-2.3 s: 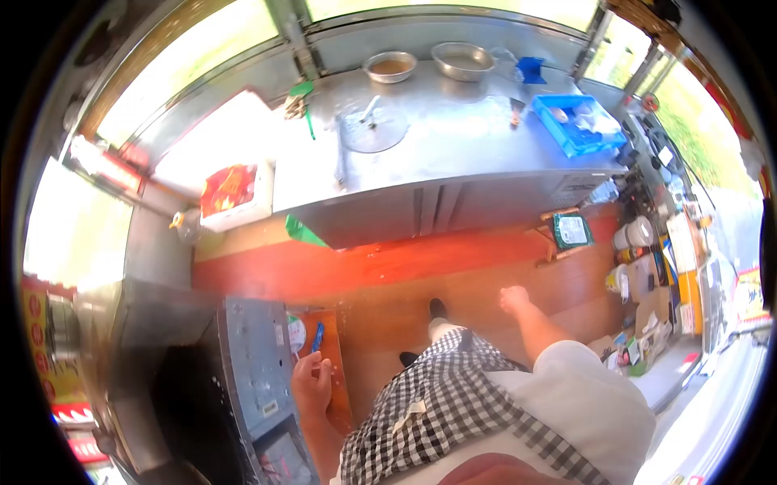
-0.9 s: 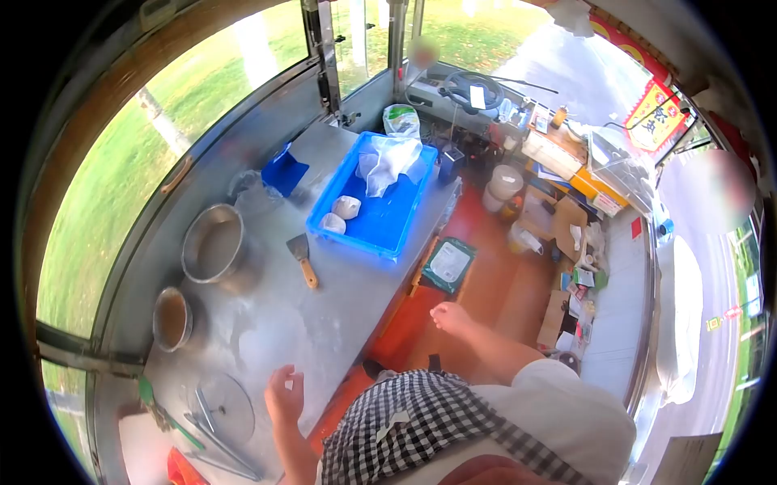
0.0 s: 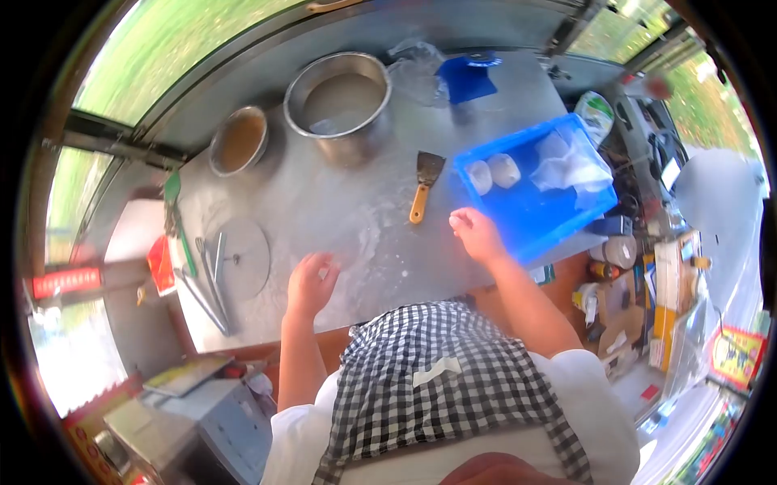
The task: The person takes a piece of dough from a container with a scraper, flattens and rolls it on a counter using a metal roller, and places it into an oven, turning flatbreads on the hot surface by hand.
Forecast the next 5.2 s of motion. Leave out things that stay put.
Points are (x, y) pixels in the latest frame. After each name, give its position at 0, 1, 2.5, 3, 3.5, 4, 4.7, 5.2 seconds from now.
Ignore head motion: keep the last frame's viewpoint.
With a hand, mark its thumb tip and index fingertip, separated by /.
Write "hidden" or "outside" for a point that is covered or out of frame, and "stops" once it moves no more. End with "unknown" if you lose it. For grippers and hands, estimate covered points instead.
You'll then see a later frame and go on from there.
wooden-handled metal scraper: (424, 184) hidden (546, 132) (563, 184) (556, 177) (539, 158) (524, 146) (525, 145)
left hand: (336, 267)/(330, 259) (326, 266)/(319, 258) (428, 239)/(421, 227) (490, 189)/(490, 174) (359, 97)/(347, 95) (335, 124)/(327, 125) (497, 169)/(503, 157) (494, 184)/(494, 168)
right hand: (452, 219)/(453, 220) (415, 185)/(407, 174) (575, 141)/(565, 143) (564, 182)/(567, 184) (559, 173)/(561, 176) (550, 160)/(550, 161) (528, 147)/(530, 149) (527, 148)/(532, 148)

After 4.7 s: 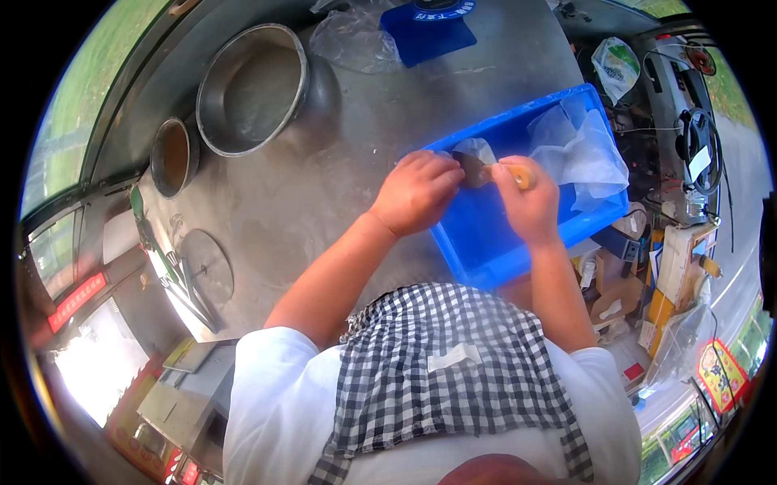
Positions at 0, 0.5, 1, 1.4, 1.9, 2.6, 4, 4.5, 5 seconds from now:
wooden-handled metal scraper: (488, 172) (489, 170) (484, 169) (478, 168) (475, 168) (514, 156) (523, 214) (504, 210) (498, 185)
right hand: (497, 167)/(503, 166) (497, 166)/(506, 164) (489, 168)/(499, 164) (482, 162)/(491, 160) (480, 158)/(489, 158) (542, 154)/(541, 152) (528, 239)/(534, 219) (507, 229)/(509, 209) (501, 206)/(503, 184)

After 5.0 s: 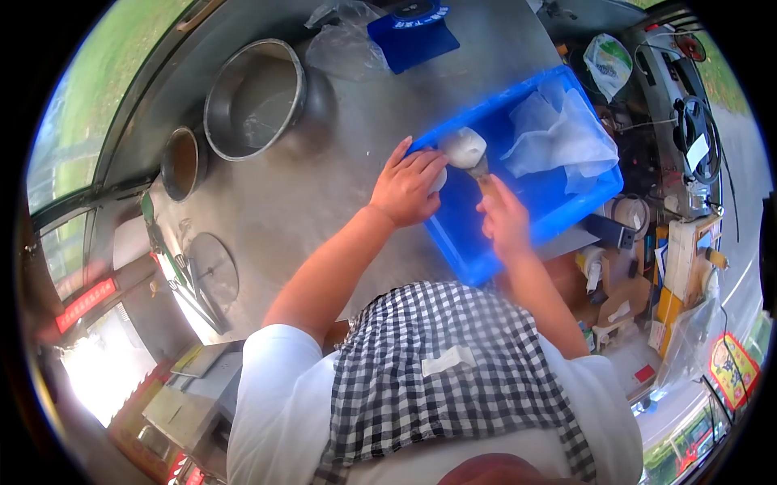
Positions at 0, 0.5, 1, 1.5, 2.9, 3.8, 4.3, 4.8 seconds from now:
wooden-handled metal scraper: (482, 178) (471, 185) (411, 171) (430, 141) (431, 140) (391, 189) (312, 244) (318, 243)
white piece of dough: (464, 148) (441, 142) (372, 150) (325, 135) (292, 97) (269, 253) (271, 258) (267, 265)
left hand: (433, 191)/(445, 159) (456, 167)/(421, 114) (357, 152)/(365, 127) (282, 119)/(316, 110) (289, 93)/(278, 96) (259, 250)/(241, 246) (269, 255)/(247, 248) (295, 275)/(278, 254)
right hand: (485, 198)/(488, 177) (481, 216)/(484, 181) (435, 209)/(425, 176) (443, 176)/(440, 140) (439, 166)/(442, 139) (398, 224)/(393, 194) (316, 276)/(308, 250) (319, 272)/(316, 248)

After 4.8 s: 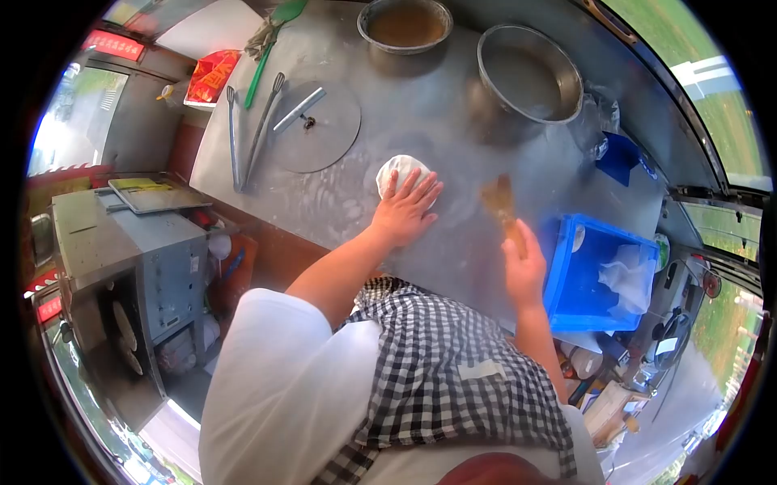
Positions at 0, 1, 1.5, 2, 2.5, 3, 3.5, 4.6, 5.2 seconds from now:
wooden-handled metal scraper: (506, 217) (495, 195) stops
left hand: (433, 216)/(437, 185) (357, 183)/(352, 160) (356, 183)/(351, 162) (357, 185)/(352, 162) (357, 185)/(352, 160) (356, 184)/(352, 160) (356, 184)/(352, 160) (404, 174)/(402, 147) (429, 196)/(437, 165)
right hand: (509, 241)/(518, 222) (386, 196)/(391, 158) (366, 200)/(369, 164) (405, 164)/(397, 172) (426, 5)/(416, 10) (412, 1)/(400, 7) (389, 168)/(381, 181) (447, 164)/(433, 171) (483, 187)/(469, 189)

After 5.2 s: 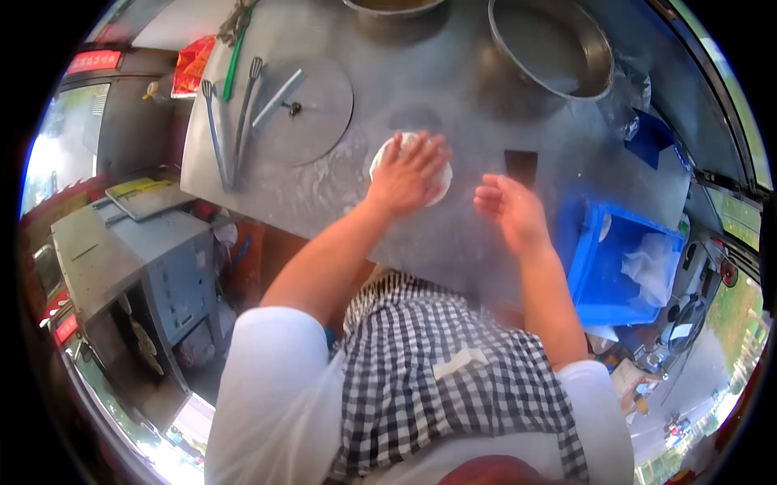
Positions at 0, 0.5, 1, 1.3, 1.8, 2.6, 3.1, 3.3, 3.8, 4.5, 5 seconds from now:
left hand: (439, 185)/(446, 148) (428, 190)/(428, 152) (424, 225)/(417, 181) (404, 199)/(389, 156) (347, 187)/(334, 158) (345, 188)/(332, 162) unknown
right hand: (502, 178)/(485, 179) (472, 160)/(454, 165) (441, 152)/(428, 155) (401, 164)/(403, 142) (366, 184)/(374, 143) (408, 168)/(385, 180) (390, 140)/(375, 150) (381, 153)/(363, 163) (385, 173)/(363, 188) (529, 30)/(526, 26) (536, 52)/(534, 47)

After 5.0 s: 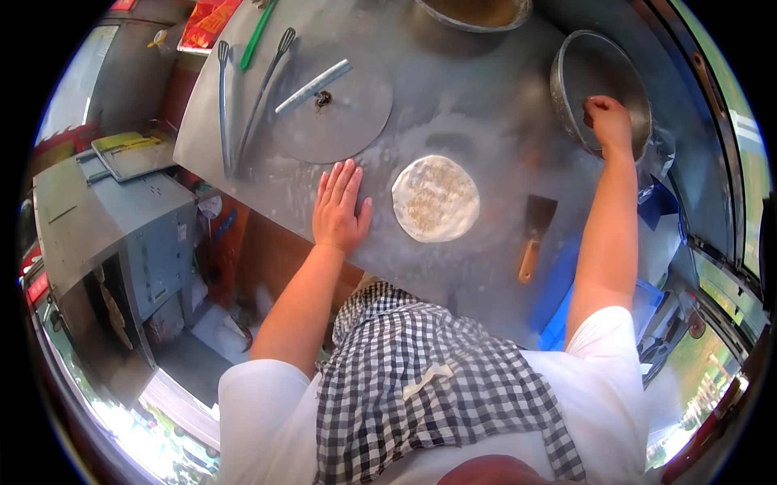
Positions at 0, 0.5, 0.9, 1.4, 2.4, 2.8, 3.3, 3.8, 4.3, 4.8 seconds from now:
round metal press with T-handle: (325, 99) (325, 99) (325, 99) (329, 100) (445, 210) (436, 199) (437, 197) (436, 194) stops
left hand: (365, 200)/(360, 169) (365, 199)/(360, 168) (354, 190)/(340, 162) (324, 95)/(311, 85) (425, 202)/(427, 181) (424, 191)/(420, 152) (426, 187)/(417, 146) (431, 185)/(421, 144) (431, 181)/(423, 140) (425, 189)/(422, 153)
right hand: (584, 104)/(582, 98) (446, 196)/(446, 181) (517, 214)/(528, 190) (539, 234)/(556, 215) (492, 217)/(505, 192) (451, 194)/(464, 162) (449, 192)/(464, 158) unknown

